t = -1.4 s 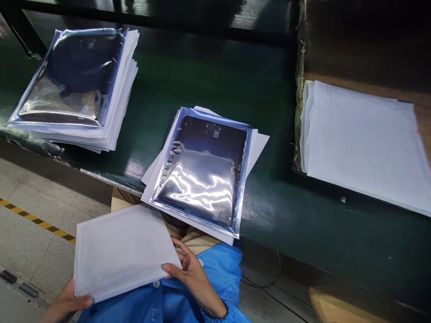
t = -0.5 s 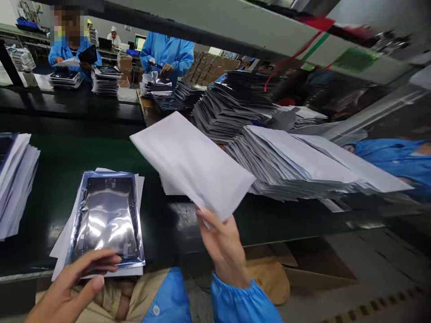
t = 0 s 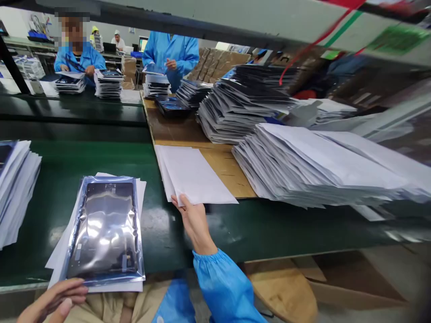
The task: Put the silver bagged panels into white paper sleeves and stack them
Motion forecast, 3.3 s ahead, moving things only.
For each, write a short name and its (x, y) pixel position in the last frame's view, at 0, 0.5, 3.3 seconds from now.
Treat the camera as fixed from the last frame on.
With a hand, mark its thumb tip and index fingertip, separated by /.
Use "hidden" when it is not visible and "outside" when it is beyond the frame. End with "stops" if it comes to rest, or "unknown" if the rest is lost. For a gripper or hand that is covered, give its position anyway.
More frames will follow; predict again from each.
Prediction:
right hand: (179, 193)/(182, 192) (156, 234)/(155, 230) unknown

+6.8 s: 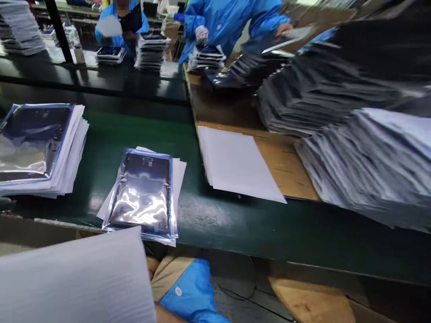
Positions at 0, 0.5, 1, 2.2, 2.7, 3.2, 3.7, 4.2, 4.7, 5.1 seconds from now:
white paper sleeve: hidden (254, 150) (246, 166) stops
white paper sleeve: hidden hidden hidden (145, 194) (158, 179) (140, 190) (133, 194) (132, 201) (79, 235) (95, 267)
silver bagged panel: (143, 193) (143, 193) (143, 193) hidden hidden (185, 244) (180, 244) (179, 238) (132, 300) outside

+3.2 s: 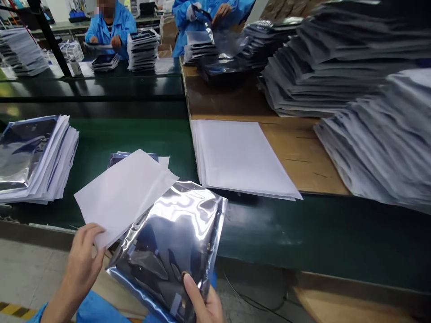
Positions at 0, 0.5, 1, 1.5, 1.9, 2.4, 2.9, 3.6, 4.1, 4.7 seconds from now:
white paper sleeve: (123, 195) (118, 198) (116, 206) (74, 238) (89, 268) (106, 301) (101, 322) (84, 311) (189, 154) (242, 147)
silver bagged panel: (170, 249) (163, 249) (163, 242) (116, 303) outside outside hidden hidden hidden hidden
left hand: (99, 241)/(106, 231) (101, 258)/(105, 262) (104, 293)/(110, 298) (27, 285)/(46, 276) (58, 291)/(63, 281) outside/(81, 322) outside outside (58, 248)/(70, 234) (98, 205)/(100, 196)
right hand: (183, 274)/(178, 268) (176, 266)/(170, 263) (163, 268)/(159, 267) outside/(129, 318) (132, 266)/(129, 265) (145, 299)/(145, 294) outside/(143, 298) (102, 314)/(103, 294) (225, 212)/(232, 190) (228, 162)/(239, 155)

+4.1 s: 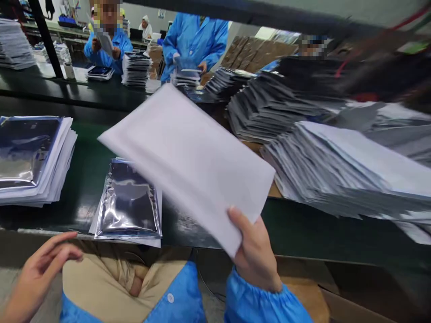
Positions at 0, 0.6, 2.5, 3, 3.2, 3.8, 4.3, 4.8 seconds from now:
white paper sleeve: (190, 161) (222, 161) (222, 169) stops
white paper sleeve: (160, 185) (160, 185) (134, 183) (133, 189) (124, 187) (117, 192) (116, 201) (111, 208)
silver bagged panel: (130, 202) (130, 202) hidden hidden hidden (156, 248) (153, 251) (157, 251)
left hand: (65, 249)/(71, 237) (106, 205)/(103, 198) (144, 206)/(142, 210) (130, 215)/(138, 209) (105, 231)/(117, 217) (95, 244)/(97, 246) (94, 264)/(97, 267) (94, 278)/(96, 278)
right hand: (224, 205)/(223, 190) (214, 171)/(222, 166) unknown

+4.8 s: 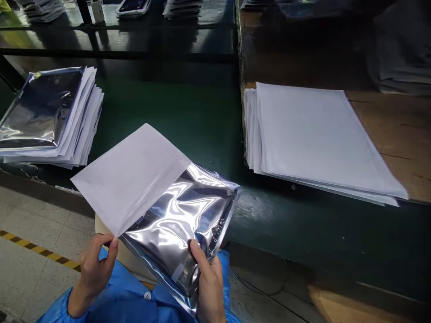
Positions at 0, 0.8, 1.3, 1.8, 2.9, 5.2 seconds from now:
white paper sleeve: (131, 177) (147, 176) (93, 214) (108, 239) (119, 260) (318, 126)
silver bagged panel: (181, 229) (188, 224) (139, 255) (117, 288) (121, 297) hidden
left hand: (113, 239)/(115, 241) (130, 238)/(131, 240) (69, 252)/(70, 243) unknown
right hand: (193, 239)/(191, 238) (188, 234)/(188, 228) (129, 311)/(133, 285) (151, 237)/(146, 237) (157, 268)/(157, 256) (129, 159)/(133, 153)

